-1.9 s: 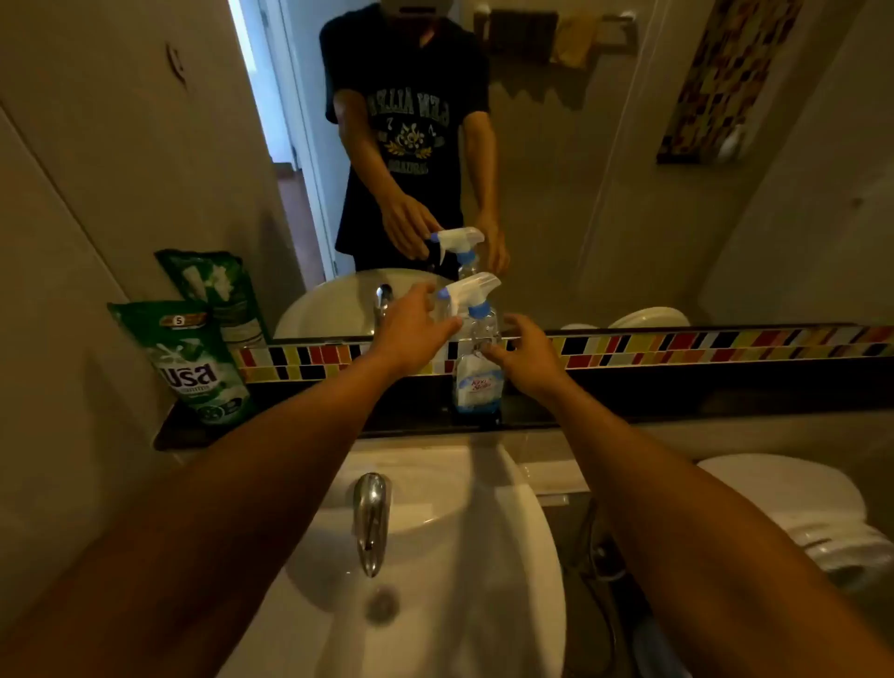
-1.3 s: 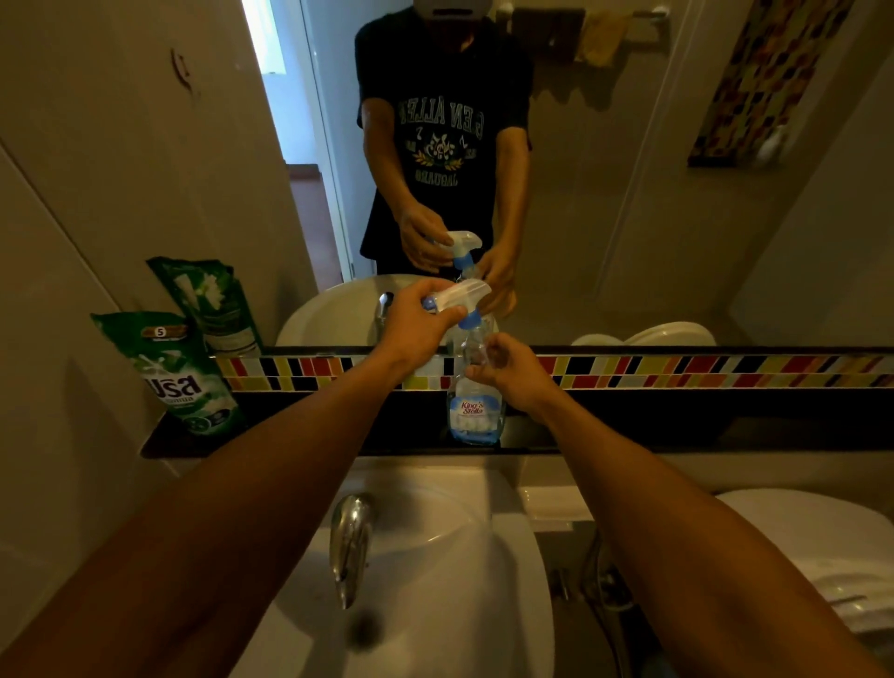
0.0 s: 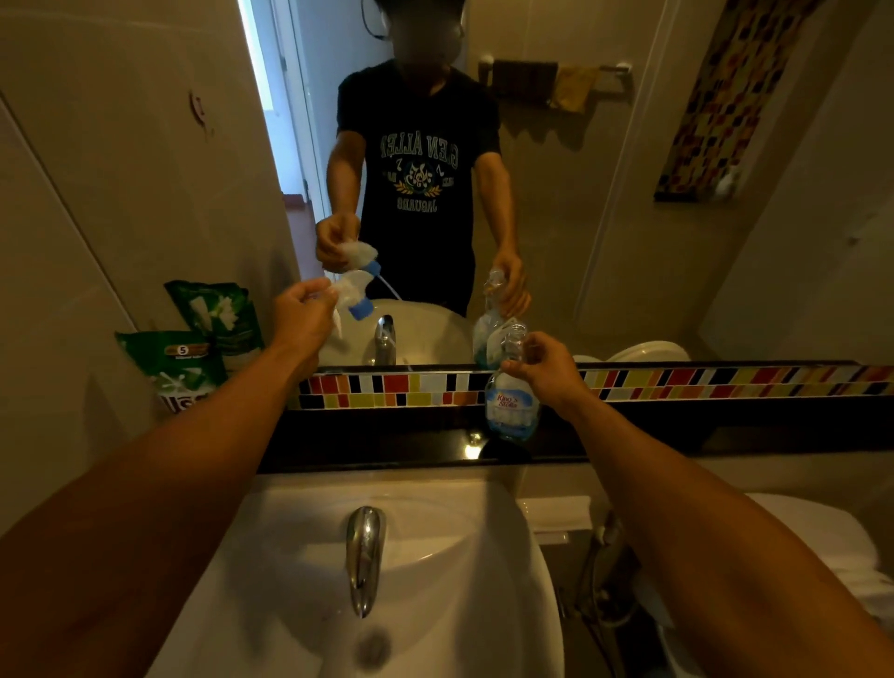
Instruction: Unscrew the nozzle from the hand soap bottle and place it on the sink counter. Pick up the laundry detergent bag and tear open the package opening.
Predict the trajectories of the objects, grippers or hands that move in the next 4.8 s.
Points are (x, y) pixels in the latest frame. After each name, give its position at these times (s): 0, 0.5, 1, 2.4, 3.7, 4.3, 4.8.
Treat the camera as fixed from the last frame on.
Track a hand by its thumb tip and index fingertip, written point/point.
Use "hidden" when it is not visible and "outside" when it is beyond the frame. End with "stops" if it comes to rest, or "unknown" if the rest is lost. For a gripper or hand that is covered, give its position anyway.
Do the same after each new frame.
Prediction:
white and blue spray nozzle: (351, 292) (344, 364) (361, 407) hidden (333, 422) hidden hidden
clear bottle with blue label: (513, 396) (500, 399) (451, 398) (435, 395) stops
green laundry detergent pouch: (176, 375) (176, 375) (176, 375) (176, 375) (192, 388) (243, 364) (317, 367)
left hand: (334, 297)/(333, 287) (336, 379)/(338, 371) (358, 429)/(360, 417) (248, 431)/(237, 418) (160, 399)/(138, 355) (215, 355)/(206, 316) (287, 354)/(284, 318)
right hand: (506, 364)/(511, 348) (493, 372)/(500, 357) (449, 373)/(451, 355) (348, 413)/(346, 405) (241, 373)/(235, 377) (294, 348)/(288, 334) (335, 388)/(366, 342)

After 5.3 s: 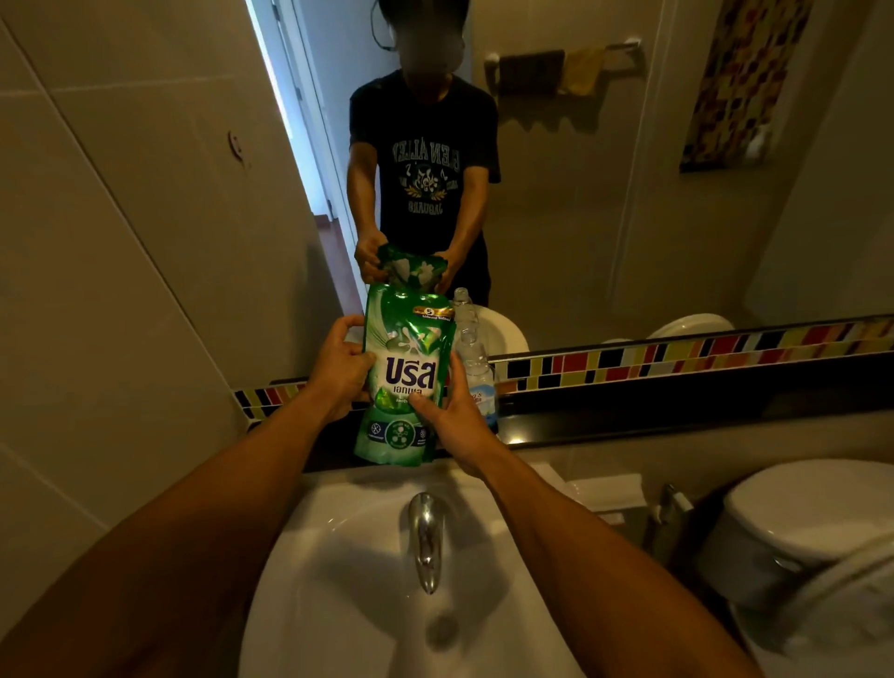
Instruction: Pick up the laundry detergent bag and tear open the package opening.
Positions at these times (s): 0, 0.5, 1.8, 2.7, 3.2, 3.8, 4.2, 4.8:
green laundry detergent pouch: (407, 373) (414, 372) (406, 364) (406, 358) (404, 357) (404, 358) (402, 356) (399, 352)
left hand: (373, 361)/(373, 324) (384, 356)/(384, 316) (382, 340)/(390, 301) (384, 332)/(396, 292) (384, 329)/(394, 289) (385, 326)/(394, 288) (381, 325)/(391, 287) (378, 322)/(390, 284)
right hand: (407, 398)/(437, 346) (418, 397)/(449, 351) (411, 383)/(448, 346) (411, 376)/(443, 344) (407, 376)/(437, 344) stops

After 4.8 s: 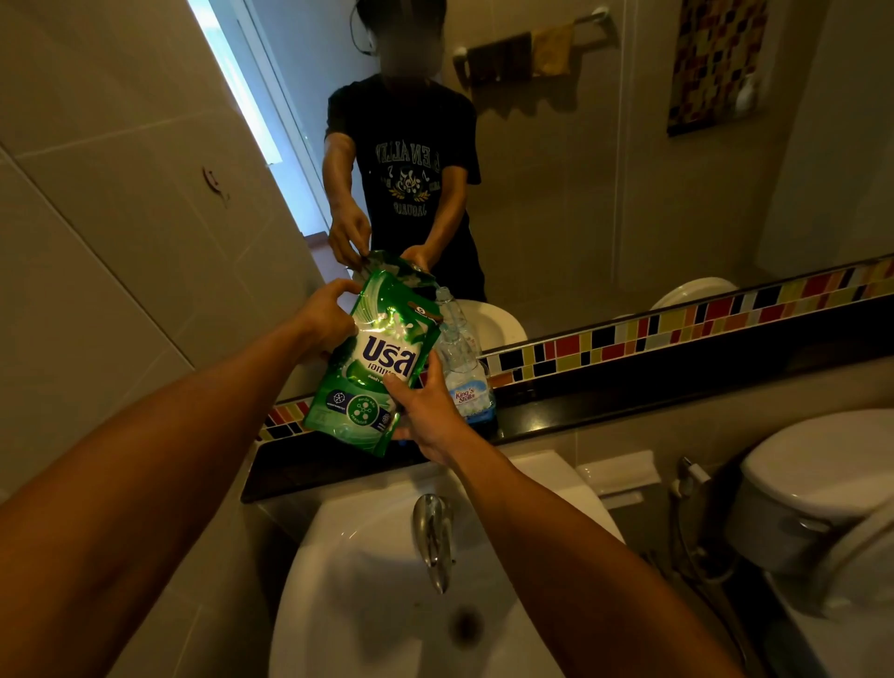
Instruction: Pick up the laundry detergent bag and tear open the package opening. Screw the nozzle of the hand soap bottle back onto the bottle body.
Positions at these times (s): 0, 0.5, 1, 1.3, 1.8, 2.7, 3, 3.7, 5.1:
green laundry detergent pouch: (379, 359) (377, 357) (377, 356) (377, 355) (376, 354) (390, 367) (403, 374) (369, 402) (244, 422)
left hand: (353, 332)/(361, 294) (354, 330)/(363, 292) (355, 324)/(363, 288) (357, 323)/(364, 287) (353, 321)/(364, 286) (361, 342)/(363, 302) (366, 361)/(366, 326) (336, 404)/(331, 388) (257, 454)/(234, 460)
right hand: (383, 381)/(411, 344) (382, 378)/(409, 346) (379, 376)/(407, 342) (380, 375)/(408, 343) (377, 375)/(404, 343) (396, 388)/(424, 350) (406, 392)/(440, 352) (410, 389)/(400, 390) (312, 403)/(316, 396)

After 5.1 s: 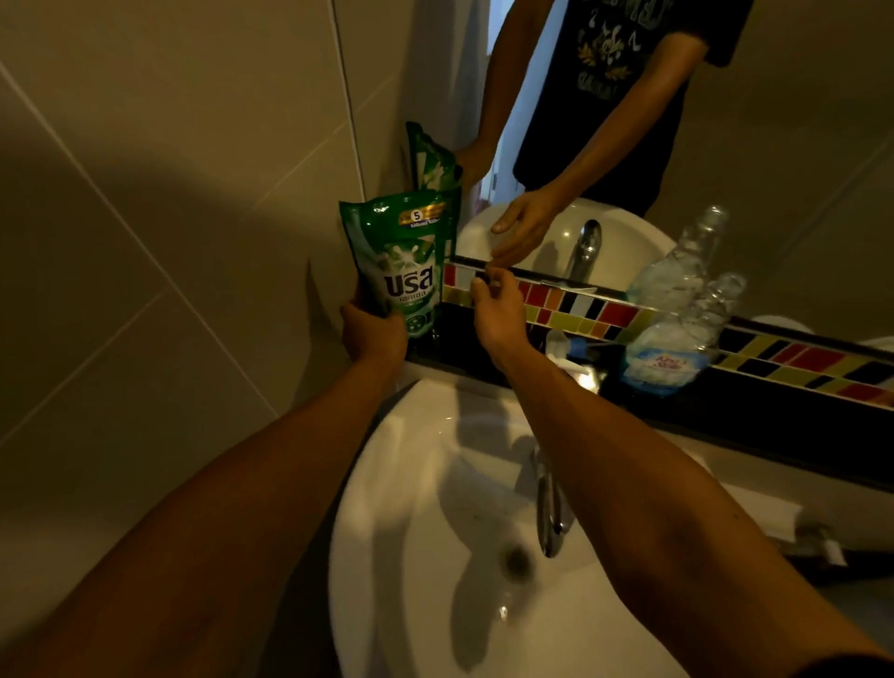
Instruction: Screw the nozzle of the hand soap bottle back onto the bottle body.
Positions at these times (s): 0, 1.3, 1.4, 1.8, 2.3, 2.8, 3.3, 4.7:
white and blue spray nozzle: (562, 352) (566, 346) (566, 346) (560, 326) (535, 222) (539, 184) (591, 186) (692, 244)
clear bottle with blue label: (677, 345) (670, 344) (672, 343) (687, 369) (738, 425) (779, 449) (780, 449) (672, 418)
left hand: (398, 310)/(366, 301) (577, 359)/(558, 338) (575, 358)/(558, 336) (569, 342)/(556, 325) (547, 243)/(521, 217) (546, 211)/(520, 177) (590, 219)/(571, 175) (713, 295)/(688, 219)
right hand: (479, 280)/(481, 272) (683, 330)/(719, 292) (683, 330)/(709, 297) (703, 340)/(727, 308) (752, 387)/(779, 342) (774, 403)/(806, 342) (775, 409)/(806, 338) (673, 370)/(692, 293)

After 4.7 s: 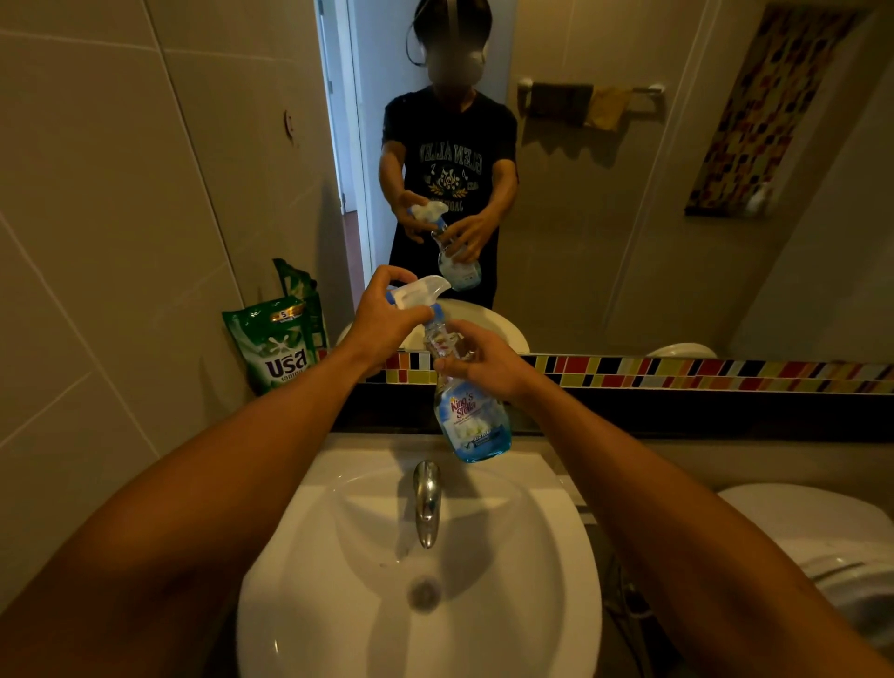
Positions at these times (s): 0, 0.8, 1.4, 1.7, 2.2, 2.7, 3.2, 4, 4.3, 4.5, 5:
white and blue spray nozzle: (422, 292) (427, 288) (427, 287) (427, 287) (427, 289) (426, 289) (423, 290) (435, 295) (438, 298) (446, 305) (495, 315)
clear bottle with blue label: (467, 403) (471, 395) (472, 392) (469, 392) (471, 393) (468, 393) (466, 392) (466, 400) (469, 401) (467, 399) (490, 379)
left hand: (436, 314)/(415, 281) (444, 307)/(420, 273) (440, 308)/(422, 270) (441, 306)/(419, 273) (441, 309)/(420, 275) (445, 306)/(418, 277) (443, 306)/(415, 277) (450, 316)/(430, 281) (453, 318)/(434, 285) (457, 325)/(433, 280) (458, 381)/(471, 381)
right hand: (438, 361)/(444, 321) (440, 355)/(447, 316) (440, 351)/(446, 314) (439, 353)/(445, 316) (440, 353)/(445, 315) (437, 353)/(441, 315) (436, 352)/(440, 314) (443, 362)/(443, 326) (447, 363)/(445, 332) (448, 368)/(451, 348) (484, 361)/(487, 339)

